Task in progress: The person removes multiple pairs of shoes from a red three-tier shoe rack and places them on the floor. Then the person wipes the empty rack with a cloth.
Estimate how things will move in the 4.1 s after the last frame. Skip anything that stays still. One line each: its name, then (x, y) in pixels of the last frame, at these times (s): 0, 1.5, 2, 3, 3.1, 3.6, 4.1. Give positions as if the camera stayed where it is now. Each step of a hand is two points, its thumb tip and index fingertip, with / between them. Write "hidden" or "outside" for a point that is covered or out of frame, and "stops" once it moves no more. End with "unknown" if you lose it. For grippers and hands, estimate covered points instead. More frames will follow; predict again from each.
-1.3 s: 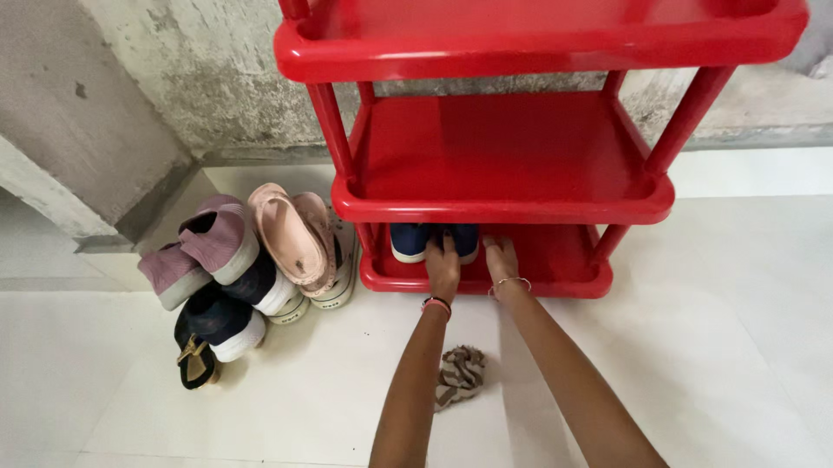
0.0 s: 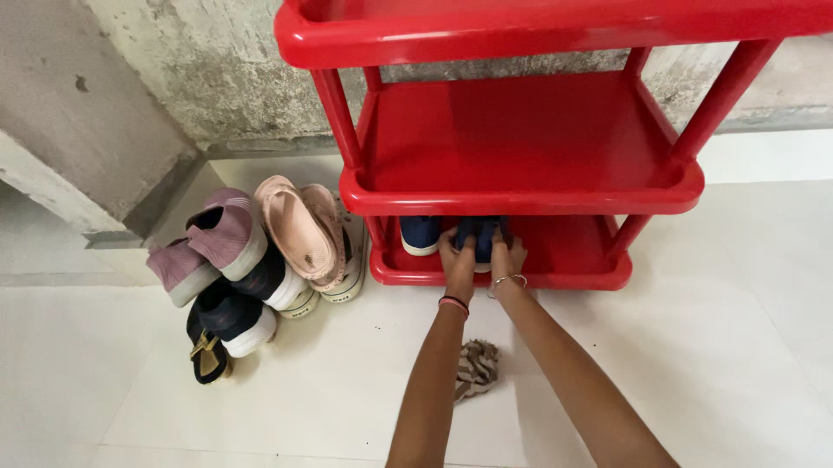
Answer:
navy blue slip-on shoe: (482, 239) (400, 265) (310, 264) (289, 205) (290, 206) (279, 203) (278, 201)
left hand: (471, 237)/(458, 227) (385, 286)/(376, 291) (291, 280)/(282, 289) (268, 220)/(275, 227) (272, 223)/(275, 226) (277, 233)/(259, 229) (288, 241)/(261, 236)
right hand: (497, 229)/(497, 235) (428, 265)/(424, 271) (337, 258)/(340, 268) (329, 222)/(330, 202) (327, 224)/(330, 204) (326, 227)/(330, 211) (332, 229)/(338, 219)

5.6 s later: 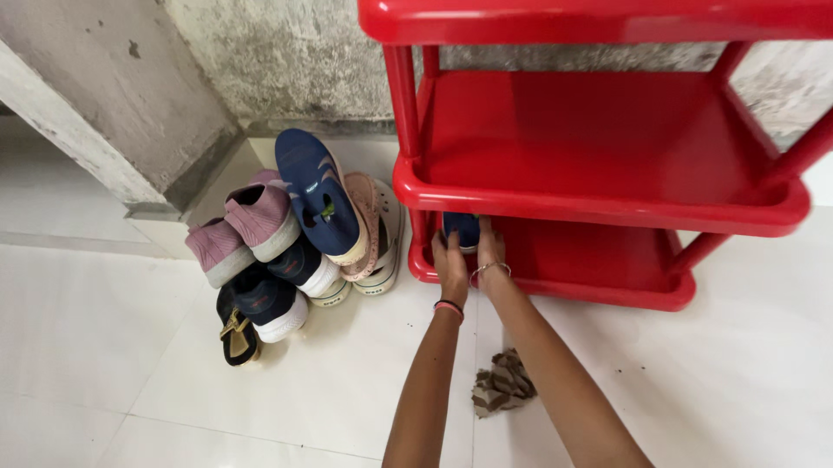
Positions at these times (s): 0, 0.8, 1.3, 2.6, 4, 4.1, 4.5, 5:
navy blue slip-on shoe: (461, 231) (479, 244) (482, 250) (460, 271) (164, 285) (167, 301) (207, 313) (223, 313)
left hand: (452, 230)/(440, 228) (470, 236)/(453, 223) (478, 242)/(445, 223) (463, 274)/(443, 264) (139, 300)/(159, 308) (146, 315)/(161, 327) (172, 326)/(190, 326) (204, 321)/(197, 331)
right hand: (483, 218)/(483, 228) (502, 227)/(495, 230) (503, 240)/(500, 232) (482, 281)/(478, 275) (193, 278)/(193, 268) (186, 302)/(190, 287) (219, 344)/(224, 307) (221, 347)/(231, 313)

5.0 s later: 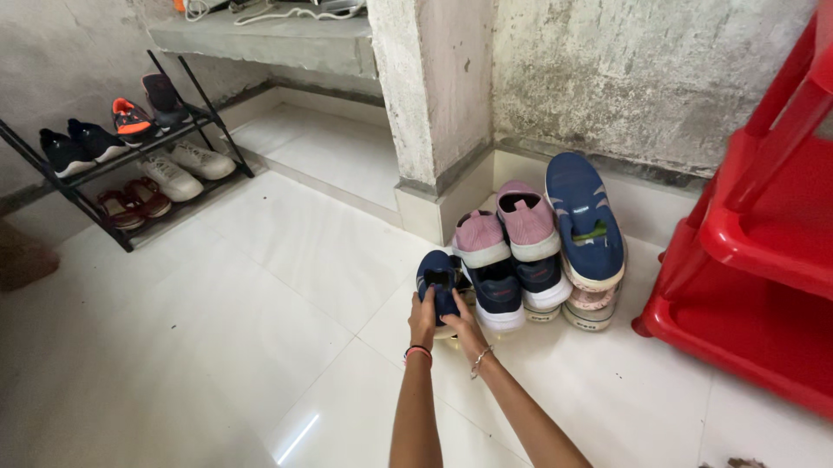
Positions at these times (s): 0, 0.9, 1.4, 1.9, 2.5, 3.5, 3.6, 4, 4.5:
brown zigzag-striped cloth: (742, 463) (742, 463) (742, 463) (742, 463) outside outside outside outside outside
left hand: (431, 289)/(415, 294) (457, 260)/(428, 271) (642, 239)/(617, 203) (793, 439)/(796, 418) (738, 464)/(751, 447) outside outside outside outside
right hand: (445, 317)/(453, 291) (521, 322)/(515, 317) (694, 348)/(682, 346) (796, 423)/(787, 417) outside/(755, 447) outside outside outside outside

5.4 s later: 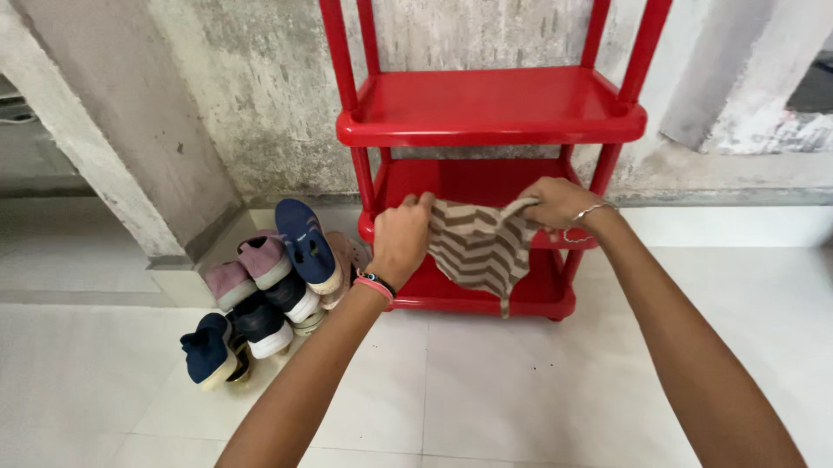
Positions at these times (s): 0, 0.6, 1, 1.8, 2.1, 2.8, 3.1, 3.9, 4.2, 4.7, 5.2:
brown zigzag-striped cloth: (479, 246) outside (544, 89) (528, 104) (527, 103) (523, 103) (523, 112) (516, 111) (521, 108) (473, 98) (413, 108)
left hand: (421, 222)/(429, 201) outside (463, 103)/(489, 78) (515, 126)/(504, 111) (514, 126)/(503, 110) (511, 138)/(507, 131) (510, 144)/(511, 137) (514, 146)/(504, 131) (507, 131)/(500, 117) (460, 118)/(450, 106) (417, 143)/(393, 128)
right hand: (527, 216)/(519, 218) outside (603, 83)/(601, 89) (522, 120)/(532, 101) (522, 119)/(531, 102) (530, 126)/(544, 124) (535, 128)/(546, 138) (538, 129)/(549, 128) (510, 127)/(533, 112) (465, 118)/(477, 102) (412, 127)/(412, 112)

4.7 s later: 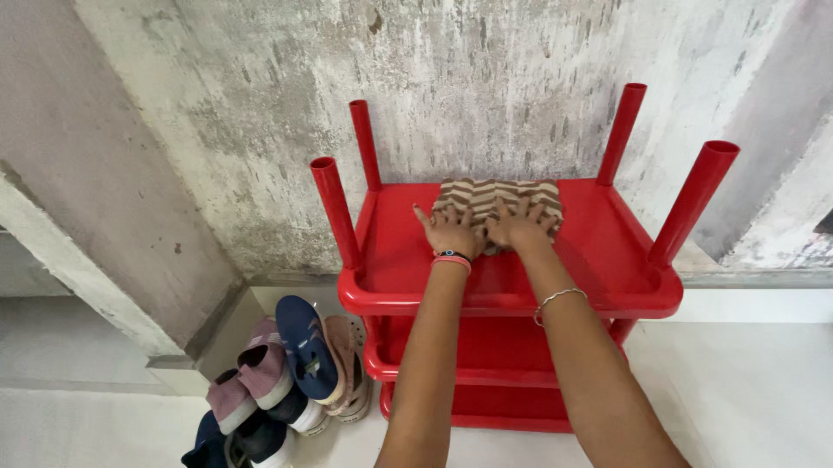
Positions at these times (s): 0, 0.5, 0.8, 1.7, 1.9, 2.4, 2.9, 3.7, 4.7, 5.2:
brown zigzag-striped cloth: (498, 209) (431, 223) (507, 223) (430, 244) (427, 247) (560, 247) (535, 247) (487, 263) (468, 258) (443, 270)
left hand: (483, 229)/(470, 207) (434, 256)/(407, 232) (503, 252)/(475, 232) (416, 265)/(400, 251) (417, 274)/(410, 262) (573, 282)/(567, 278) (495, 270)/(489, 257) (486, 298)/(477, 286) (460, 282)/(436, 267) (435, 301)/(424, 294)
right hand: (488, 222)/(501, 197) (428, 240)/(428, 215) (510, 239)/(509, 217) (416, 272)/(413, 246) (425, 279)/(408, 258) (585, 281)/(578, 241) (544, 270)/(550, 249) (512, 287)/(514, 289) (476, 287)/(475, 274) (460, 287)/(464, 291)

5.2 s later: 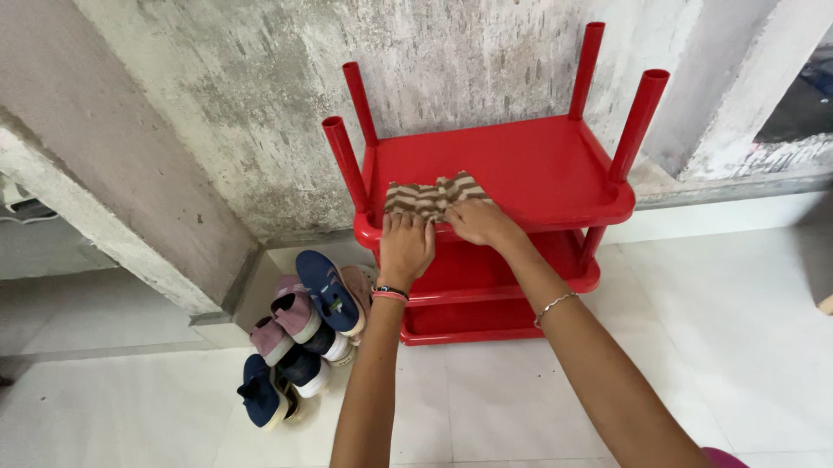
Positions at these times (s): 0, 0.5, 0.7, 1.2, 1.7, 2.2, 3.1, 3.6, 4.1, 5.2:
brown zigzag-striped cloth: (435, 199) (543, 172) (540, 176) (421, 191) (427, 193) (555, 171) (433, 188) (442, 187) (514, 175) (511, 173)
left hand: (430, 224)/(421, 220) (551, 201)/(545, 187) (542, 205)/(532, 195) (413, 212)/(408, 213) (437, 221)/(430, 214) (572, 210)/(562, 192) (449, 238)/(424, 206) (464, 236)/(439, 209) (544, 226)/(513, 194) (551, 222)/(516, 201)
right hand: (450, 212)/(455, 217) (560, 186)/(560, 195) (548, 192)/(552, 195) (422, 216)/(422, 206) (448, 213)/(443, 215) (579, 191)/(572, 186) (445, 215)/(442, 207) (463, 209)/(464, 205) (534, 197)/(538, 198) (533, 195)/(529, 176)

